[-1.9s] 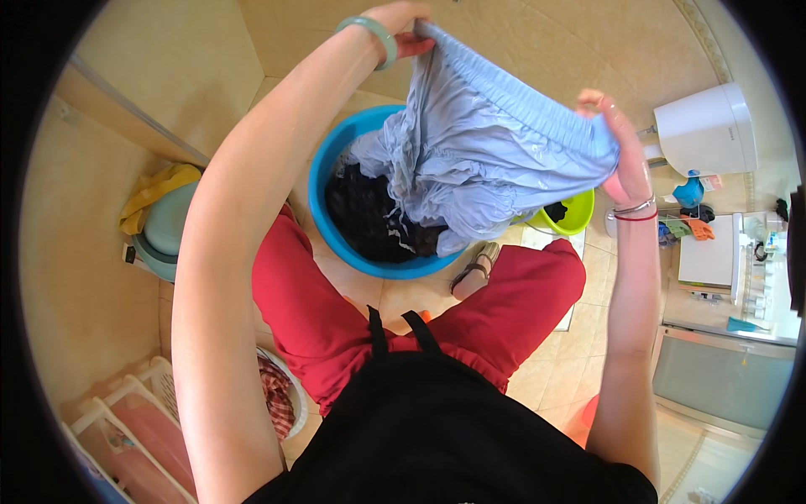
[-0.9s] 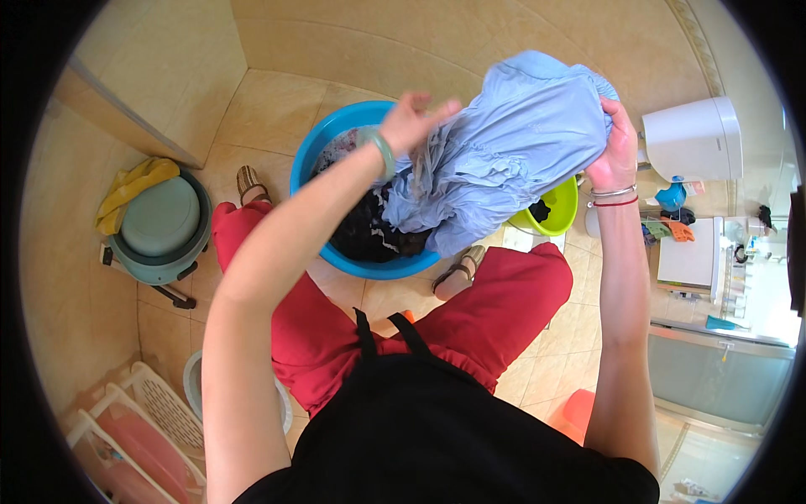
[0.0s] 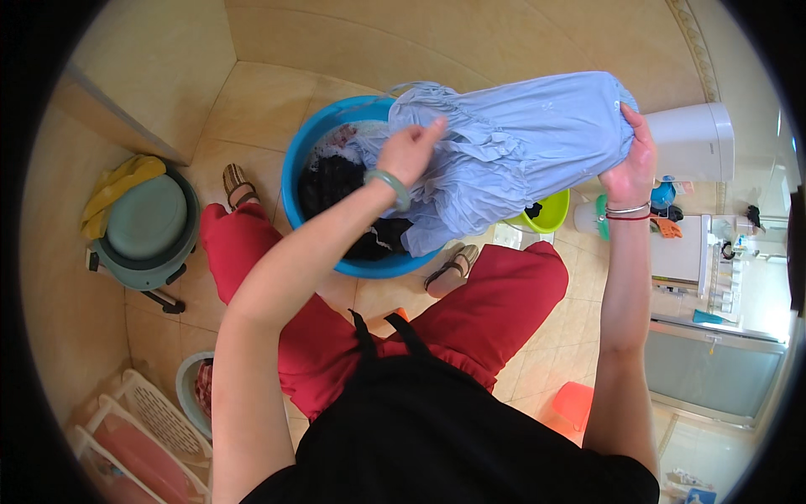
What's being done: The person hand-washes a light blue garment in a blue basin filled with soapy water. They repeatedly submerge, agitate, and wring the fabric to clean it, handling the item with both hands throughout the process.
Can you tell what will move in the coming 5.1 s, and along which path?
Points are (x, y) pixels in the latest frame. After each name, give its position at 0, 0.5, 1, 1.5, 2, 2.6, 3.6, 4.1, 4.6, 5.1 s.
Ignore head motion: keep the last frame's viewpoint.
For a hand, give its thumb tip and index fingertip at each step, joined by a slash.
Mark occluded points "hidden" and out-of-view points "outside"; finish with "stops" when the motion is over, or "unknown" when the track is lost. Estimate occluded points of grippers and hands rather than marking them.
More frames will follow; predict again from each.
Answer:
light blue garment: (497, 151) (511, 159) (493, 161) (489, 156) (488, 152) (486, 165) (483, 172) (461, 167) (452, 185) (470, 170)
left hand: (441, 124)/(429, 146) (468, 161)/(461, 152) (424, 111)/(420, 113) (419, 88)/(417, 93) (418, 75)/(417, 79) (448, 119)/(429, 114) (458, 128)/(456, 95) (491, 103)/(518, 83) (560, 216)/(600, 208) (519, 235)/(526, 194)
right hand: (627, 109)/(605, 88) (626, 121)/(606, 101) (629, 132)/(613, 117) (618, 132)/(601, 124) (627, 136)/(607, 127) (630, 131)/(609, 107) (639, 122)/(612, 135) (529, 143)/(506, 158) (558, 144)/(542, 147) (563, 148)/(547, 150)

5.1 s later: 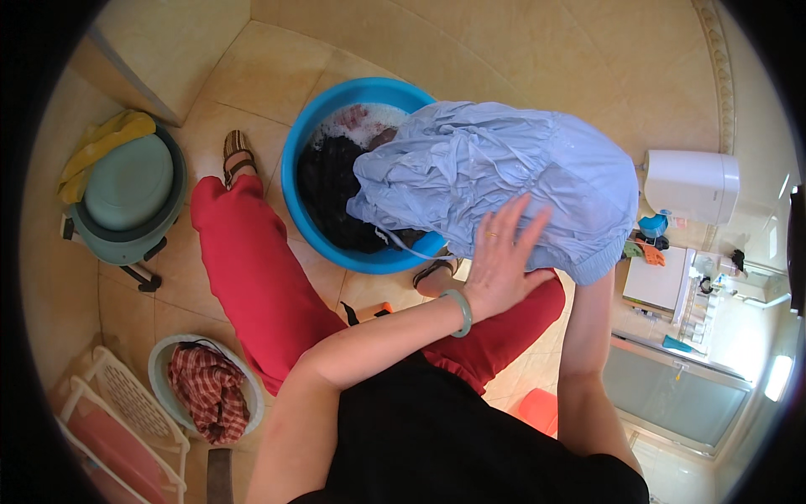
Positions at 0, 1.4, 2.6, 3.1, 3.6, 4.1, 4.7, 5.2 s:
light blue garment: (497, 180) (485, 166) (470, 178) (485, 174) (472, 174) (450, 188) (426, 188) (422, 191)
left hand: (540, 257)/(557, 220) (552, 281)/(582, 248) (562, 297)/(594, 265) (465, 170)/(436, 158) (415, 168)/(409, 169) (415, 142)/(434, 162) (416, 183)/(427, 189) (408, 185)/(419, 189)
right hand: (592, 176)/(573, 173) (568, 182)/(556, 177) (569, 223)/(558, 215) (565, 228)/(556, 218) (527, 181)/(523, 172) (497, 198)/(496, 186) (420, 197)/(423, 182) (410, 198)/(413, 182)

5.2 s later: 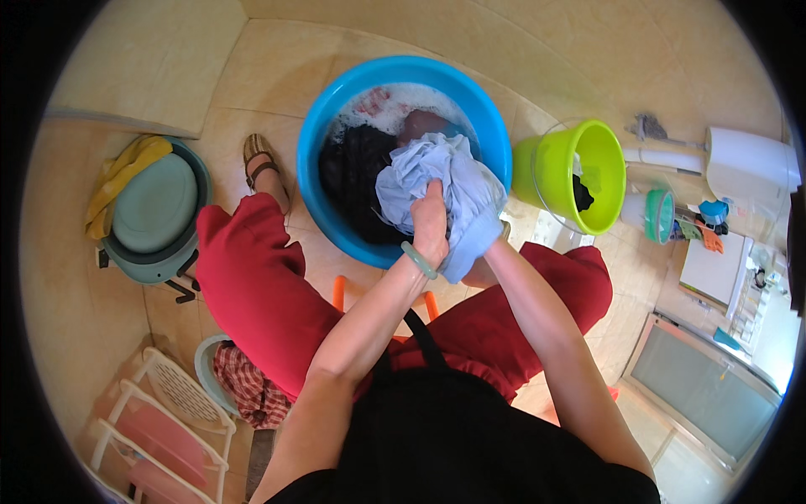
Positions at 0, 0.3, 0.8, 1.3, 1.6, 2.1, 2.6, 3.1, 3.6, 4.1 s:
light blue garment: (451, 184) (445, 188) (445, 188) (444, 184) (441, 206) (474, 187) (475, 203) (469, 212) (453, 202) (449, 195)
left hand: (434, 179)/(449, 181) (427, 179)/(446, 179) (432, 186)/(449, 190) (442, 189)/(454, 192) (419, 176)/(450, 177) (408, 179)/(427, 175) (415, 182)/(367, 163) (410, 146)/(432, 148) (432, 172)/(444, 178) (427, 192)/(445, 192)
right hand: (436, 194)/(440, 175) (427, 202)/(429, 182) (431, 195)/(433, 174) (438, 194)/(440, 173) (417, 247)/(418, 223) (534, 175)/(527, 182) (534, 190)/(524, 195) (517, 204)/(506, 206) (434, 206)/(440, 198) (436, 191)/(442, 181)

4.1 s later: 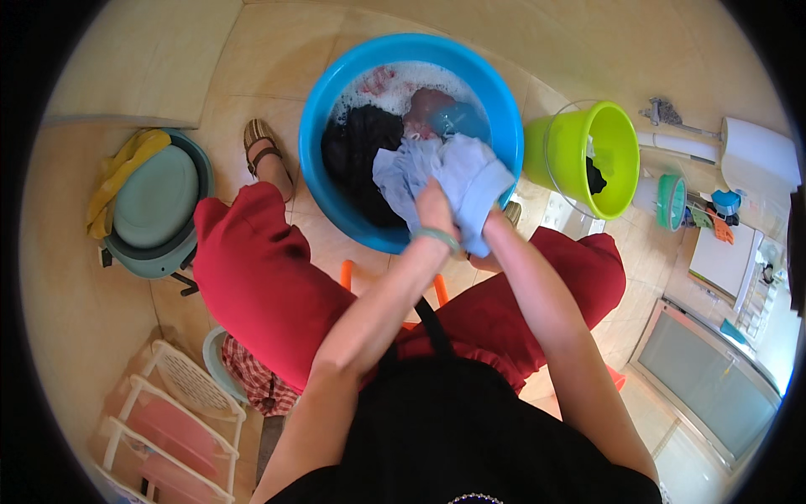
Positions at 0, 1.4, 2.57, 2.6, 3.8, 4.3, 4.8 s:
light blue garment: (453, 176) (442, 197) (531, 146) (538, 148) (421, 155) (449, 160) (454, 171)
left hand: (430, 174)/(449, 174) (423, 165)/(442, 162) (410, 118)/(438, 102) (409, 115)/(439, 96) (437, 163)/(451, 171) (415, 157)/(432, 164) (399, 159)/(424, 157)
right hand: (440, 173)/(447, 162) (414, 223)/(423, 200) (579, 159)/(585, 151) (582, 162)/(589, 154) (444, 176)/(446, 171) (504, 173)/(506, 146) (496, 214)/(503, 173)

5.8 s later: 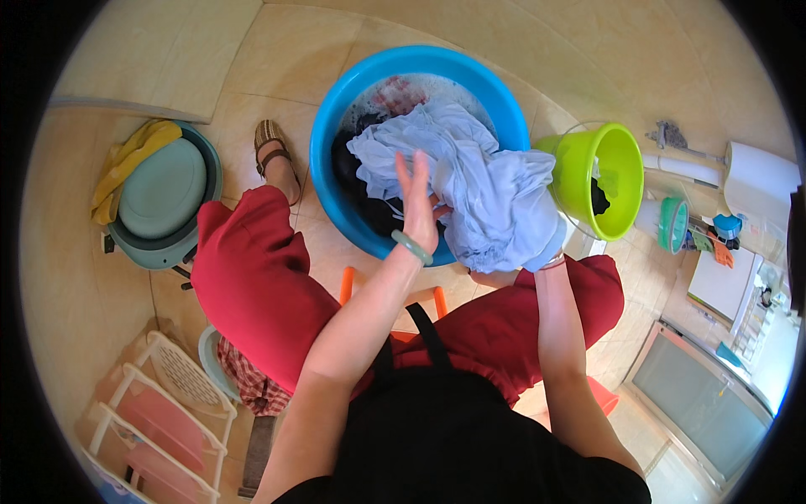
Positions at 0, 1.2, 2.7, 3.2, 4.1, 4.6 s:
light blue garment: (466, 183) (454, 180) (494, 181) (470, 179) (483, 178) (500, 163)
left hand: (423, 159)/(406, 157) (449, 174)/(462, 178) (423, 151)/(439, 139) (442, 191)/(442, 157) (447, 176)/(434, 155) (450, 165)/(437, 131)
right hand: (510, 201)/(522, 172) (439, 224)/(447, 205) (553, 179)/(562, 152) (549, 172)/(535, 157) (583, 182)/(554, 155) (562, 192)/(565, 167)

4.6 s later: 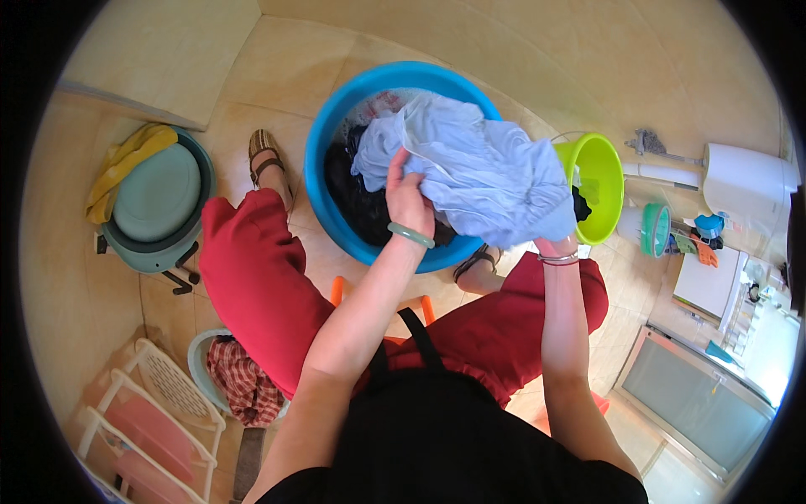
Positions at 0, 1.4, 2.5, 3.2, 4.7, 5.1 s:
light blue garment: (469, 170) (429, 183) (423, 181) (431, 182) (435, 198) (424, 186)
left hand: (422, 175)/(407, 144) (422, 187)/(439, 188) (409, 181)/(436, 180) (440, 187)/(448, 189) (423, 170)/(433, 168) (440, 188)/(447, 196)
right hand: (529, 193)/(530, 169) (418, 217)/(426, 205) (416, 209)/(421, 205) (471, 180)/(477, 180) (412, 237)/(410, 220) (459, 182)/(457, 174)

